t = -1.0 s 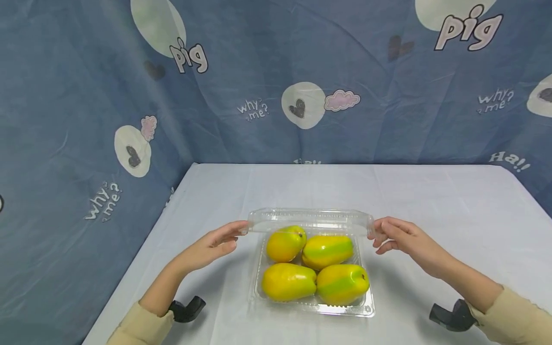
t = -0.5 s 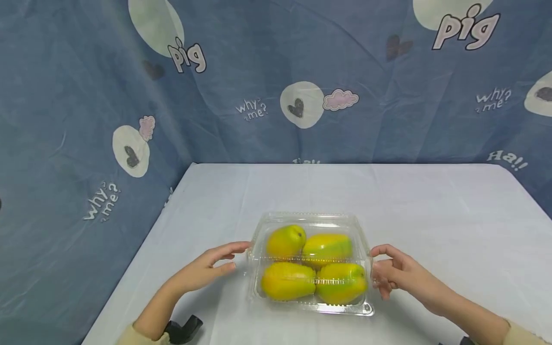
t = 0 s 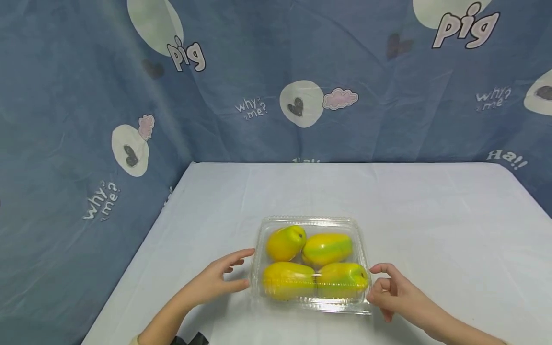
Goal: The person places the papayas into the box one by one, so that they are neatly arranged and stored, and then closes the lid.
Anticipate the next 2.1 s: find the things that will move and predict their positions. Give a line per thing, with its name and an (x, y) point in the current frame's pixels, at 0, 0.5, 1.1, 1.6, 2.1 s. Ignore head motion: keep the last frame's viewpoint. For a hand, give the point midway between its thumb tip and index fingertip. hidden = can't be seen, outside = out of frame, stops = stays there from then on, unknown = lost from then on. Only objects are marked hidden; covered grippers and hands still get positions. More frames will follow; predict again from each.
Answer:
clear plastic clamshell box of papayas: (312, 265) (313, 265) (314, 248) (313, 232) (314, 229)
left hand: (247, 264) (247, 271) (254, 263) (257, 249) (257, 247)
right hand: (360, 280) (362, 288) (355, 280) (352, 261) (352, 255)

